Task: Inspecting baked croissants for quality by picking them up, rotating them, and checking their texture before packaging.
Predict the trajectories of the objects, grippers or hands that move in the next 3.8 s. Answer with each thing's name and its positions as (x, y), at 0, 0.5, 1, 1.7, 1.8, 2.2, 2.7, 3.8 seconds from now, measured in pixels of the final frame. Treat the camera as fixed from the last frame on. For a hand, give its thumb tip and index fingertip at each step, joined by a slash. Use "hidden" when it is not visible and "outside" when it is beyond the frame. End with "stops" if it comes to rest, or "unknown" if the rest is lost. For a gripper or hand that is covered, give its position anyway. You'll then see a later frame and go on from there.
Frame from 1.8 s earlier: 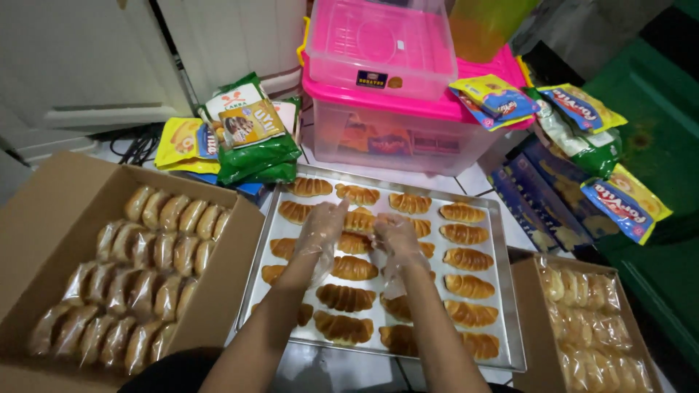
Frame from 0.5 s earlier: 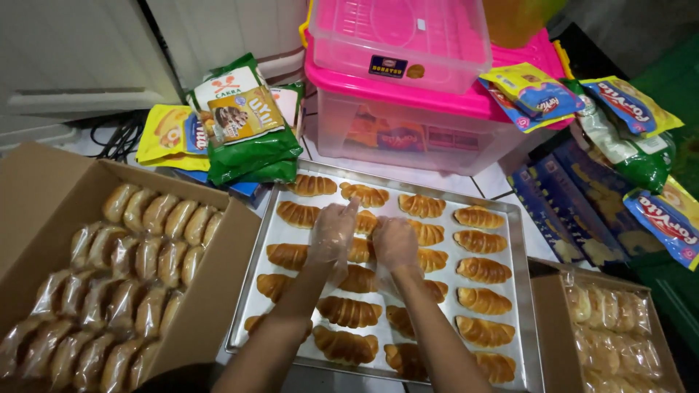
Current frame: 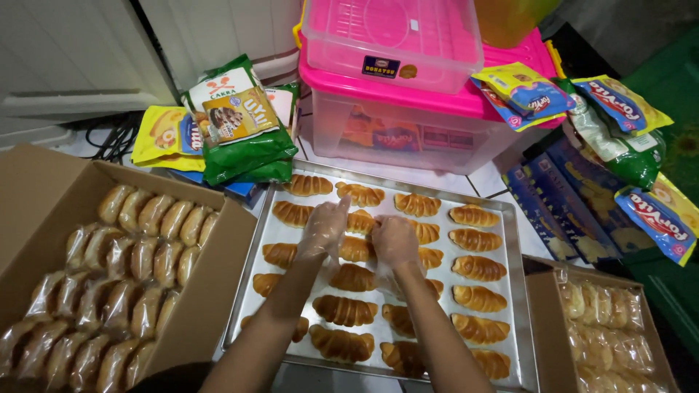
golden croissant with dark filling: (360, 194) (360, 194) (360, 194) (367, 196) (368, 196) (369, 196) (369, 194) (372, 272)
left hand: (348, 197)/(345, 215) (349, 194)/(345, 215) (355, 193)/(347, 216) (362, 167)/(343, 176) (364, 166)/(346, 176) (365, 166)/(351, 180) (366, 167)/(353, 182) (350, 267)/(344, 248)
right hand: (377, 227)/(375, 228) (383, 228)/(380, 229) (380, 224)/(381, 229) (375, 191)/(381, 189) (374, 190)/(379, 190) (369, 191)/(375, 188) (364, 188)/(375, 185) (408, 294)/(403, 275)

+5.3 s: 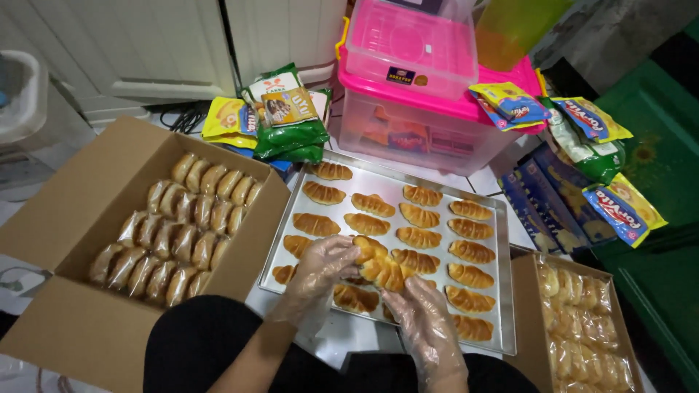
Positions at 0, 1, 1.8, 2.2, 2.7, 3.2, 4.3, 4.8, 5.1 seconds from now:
golden croissant with dark filling: (381, 265) (384, 266) (438, 271) (428, 282) (417, 279) (402, 281) (414, 285) (411, 284) (405, 281)
left hand: (356, 257)/(360, 249) (361, 272)/(361, 241) (405, 285)/(412, 247) (396, 287)/(400, 245) (392, 279)/(399, 245) (386, 277)/(397, 241) (396, 315)/(406, 247) (399, 297)/(397, 235) (395, 289)/(404, 239)
right hand: (415, 286)/(412, 283) (428, 289)/(416, 276) (489, 317)/(476, 269) (469, 328)/(458, 286) (464, 320)/(435, 291) (439, 319)/(407, 296) (445, 330)/(414, 308) (435, 336)/(428, 304) (449, 316)/(409, 294)

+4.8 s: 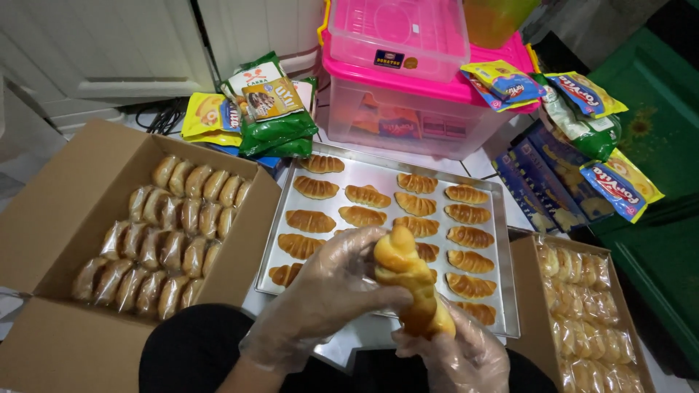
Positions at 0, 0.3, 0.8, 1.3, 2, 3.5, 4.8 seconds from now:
golden croissant with dark filling: (412, 284) (405, 282) (399, 287) (396, 285) (394, 286) (411, 302) (420, 300)
left hand: (400, 303)/(394, 234) (396, 296)/(402, 239) (395, 298)/(397, 241) (386, 269)/(402, 228) (385, 264)/(403, 232) (396, 324)/(400, 279) (383, 291)/(395, 262)
right hand: (440, 336)/(430, 302) (453, 314)/(410, 293) (438, 318)/(399, 299) (419, 326)/(395, 295) (403, 329)/(383, 308) (414, 323)/(430, 289) (433, 339)/(450, 307)

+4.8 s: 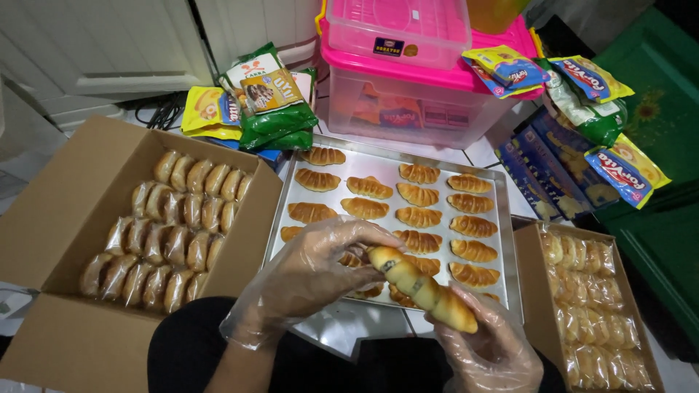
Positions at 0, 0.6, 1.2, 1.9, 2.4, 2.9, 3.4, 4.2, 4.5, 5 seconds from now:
golden croissant with dark filling: (422, 288) (431, 287) (418, 271) (402, 265) (392, 266) (376, 265) (388, 270) stops
left hand: (384, 279)/(396, 251) (390, 283)/(402, 252) (389, 256)/(390, 238) (385, 242)/(397, 196) (376, 231)/(403, 199) (373, 230)/(395, 203) (399, 256)/(401, 218) (393, 264)/(408, 214) (376, 255)/(402, 211) (373, 252)/(397, 203)
right hand: (435, 327)/(452, 295) (456, 321)/(472, 298) (447, 311)/(441, 280) (407, 324)/(420, 277) (372, 332)/(400, 282) (380, 337)/(405, 287) (367, 336)/(401, 273) (370, 338)/(417, 262) (369, 333)/(413, 262) (397, 329)/(424, 283)

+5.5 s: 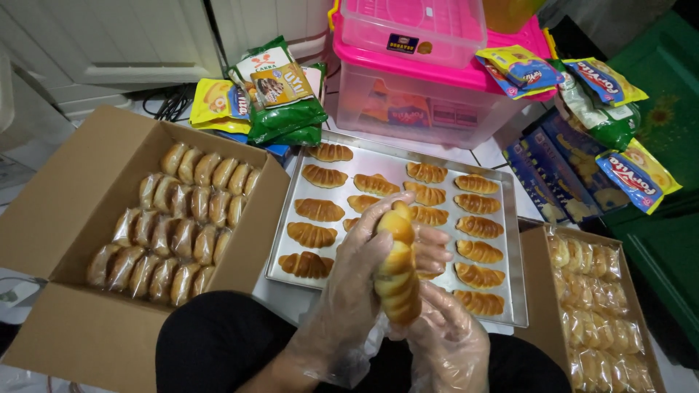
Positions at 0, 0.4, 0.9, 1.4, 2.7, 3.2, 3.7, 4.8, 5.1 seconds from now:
golden croissant with dark filling: (398, 264) (405, 262) (417, 263) (392, 270) (396, 278) (397, 281) (399, 282) (418, 270) (432, 274)
left hand: (386, 236)/(409, 193) (411, 251)/(421, 205) (400, 232)/(433, 228) (365, 219)/(418, 267) (381, 220)/(426, 262) (386, 221)/(427, 264) (390, 224)/(429, 266) (393, 230)/(442, 230) (406, 251)/(444, 234)
right hand: (411, 322)/(414, 289) (421, 323)/(433, 294) (425, 334)/(450, 298) (384, 349)/(413, 299) (377, 353)/(383, 300) (374, 351)/(389, 297) (375, 344)/(405, 297) (435, 335)/(449, 300) (478, 330)/(461, 291)

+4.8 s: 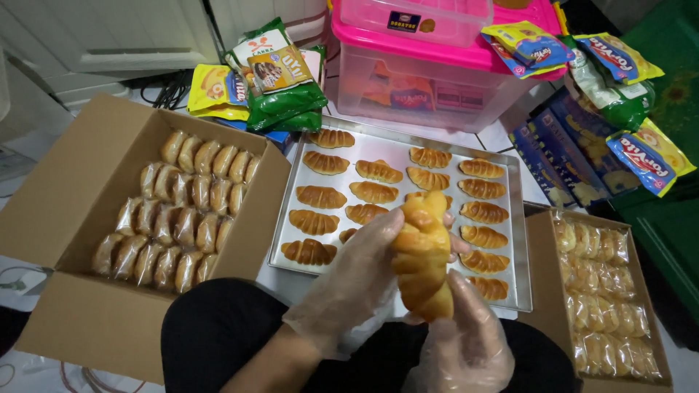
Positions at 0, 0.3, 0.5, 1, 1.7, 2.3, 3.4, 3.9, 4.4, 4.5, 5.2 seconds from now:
golden croissant with dark filling: (423, 257) (436, 260) (441, 263) (437, 267) (434, 273) stops
left hand: (396, 215)/(448, 215) (409, 237)/(450, 219) (417, 252)/(451, 209) (422, 278)/(431, 228) (434, 294)/(424, 247) (443, 311)/(436, 253) (438, 305)/(429, 249) (427, 299)/(425, 246) (421, 298)/(425, 254) stops
right hand: (439, 322)/(455, 287) (484, 317)/(468, 278) (493, 315)/(473, 275) (476, 301)/(455, 263) (488, 294)/(443, 269) (478, 287)/(444, 272) (482, 290)/(448, 274) (495, 295)/(463, 272) (497, 302)/(468, 287) (497, 305)/(469, 289) (491, 318)/(456, 288)

